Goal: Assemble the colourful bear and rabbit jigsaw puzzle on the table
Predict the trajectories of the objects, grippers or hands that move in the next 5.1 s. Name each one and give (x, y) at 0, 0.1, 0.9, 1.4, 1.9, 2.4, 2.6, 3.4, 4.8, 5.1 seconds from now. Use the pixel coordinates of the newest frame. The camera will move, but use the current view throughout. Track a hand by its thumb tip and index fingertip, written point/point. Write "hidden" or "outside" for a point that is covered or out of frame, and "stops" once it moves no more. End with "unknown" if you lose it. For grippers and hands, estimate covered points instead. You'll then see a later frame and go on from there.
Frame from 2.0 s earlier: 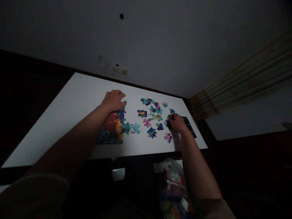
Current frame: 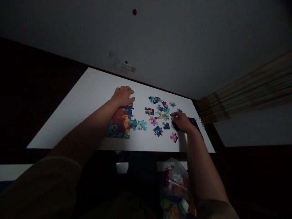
teal and purple edge puzzle piece: (174, 117) (173, 117) (143, 130) (137, 133) (138, 133) (138, 136) (137, 136) (137, 137) (144, 134) (144, 134)
right hand: (170, 119)/(171, 116) (170, 119)/(170, 115) (143, 133)/(146, 126) (138, 135)/(140, 130) (137, 134)/(138, 132) (140, 133)/(136, 130) (138, 133)/(137, 130) (138, 141)/(135, 129) (147, 133)/(148, 127) (146, 133)/(147, 128)

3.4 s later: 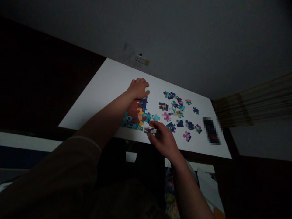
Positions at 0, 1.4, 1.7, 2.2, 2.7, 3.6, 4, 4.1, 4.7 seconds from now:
teal and purple edge puzzle piece: (150, 130) (156, 128) stops
turquoise puzzle piece with purple tip: hidden hidden hidden hidden (181, 106) (175, 102) (181, 102) (182, 102) (182, 104)
right hand: (150, 134)/(148, 122) (160, 127)/(161, 121) (158, 127)/(160, 122) (157, 129)/(154, 125) (179, 116)/(175, 114) (172, 107)/(171, 102) (179, 106)/(178, 103) (181, 107)/(180, 104) (175, 119)/(171, 112)

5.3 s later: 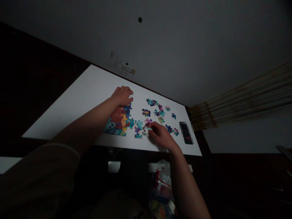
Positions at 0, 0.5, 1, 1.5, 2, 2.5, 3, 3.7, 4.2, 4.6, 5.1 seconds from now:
right hand: (150, 130)/(148, 128) (147, 135)/(142, 131) (143, 138)/(141, 131) (143, 138)/(142, 130) (139, 144)/(138, 134) (134, 149)/(138, 132) (134, 149)/(138, 132) (136, 151)/(138, 133) (135, 152)/(137, 133) (161, 126)/(158, 122) (162, 116)/(162, 111)

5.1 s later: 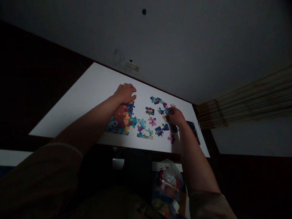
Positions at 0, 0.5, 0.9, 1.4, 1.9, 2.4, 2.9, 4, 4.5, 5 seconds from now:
turquoise puzzle piece with purple tip: (167, 111) (163, 114) (149, 123) stops
light pink puzzle piece: (152, 121) (152, 121) hidden hidden hidden (153, 120) (157, 120) stops
right hand: (167, 114)/(167, 110) (164, 115)/(166, 114) (152, 125)/(153, 123) (152, 127)/(154, 127) (154, 125)/(148, 120) (156, 125)/(150, 119) (159, 124)/(154, 119) (143, 137)/(142, 125) (145, 137)/(147, 127) (144, 137)/(146, 127)

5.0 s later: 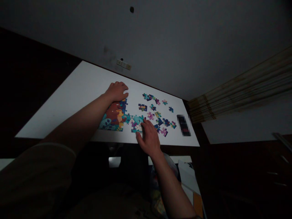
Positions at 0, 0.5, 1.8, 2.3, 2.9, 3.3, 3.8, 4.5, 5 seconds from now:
right hand: (138, 133)/(139, 123) (139, 133)/(138, 123) (139, 138)/(134, 135) (124, 150)/(119, 135) (120, 150)/(116, 137) (123, 149)/(118, 140) (168, 128)/(167, 124) (165, 130)/(162, 128) (168, 130)/(165, 129)

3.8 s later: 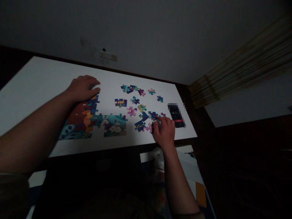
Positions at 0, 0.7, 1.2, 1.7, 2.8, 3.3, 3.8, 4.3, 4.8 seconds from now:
pink and purple puzzle piece: (150, 128) (150, 128) (150, 128) hidden (155, 133) (154, 130) stops
purple and yellow puzzle piece: (121, 103) (121, 103) (121, 103) (121, 103) (121, 103) (121, 103) (121, 103) (117, 100) (113, 98)
left hand: (100, 88)/(99, 84) (100, 89)/(99, 84) (100, 89)/(99, 84) (100, 89)/(100, 84) (101, 90)/(102, 84) (101, 90)/(102, 85) (114, 101)/(118, 94) (115, 101)/(120, 98) (113, 101)/(116, 96)
right hand: (154, 123)/(154, 119) (151, 126)/(148, 124) (155, 126)/(151, 124) (150, 128)/(148, 125) (159, 126)/(162, 138) (154, 125)/(158, 135) stops

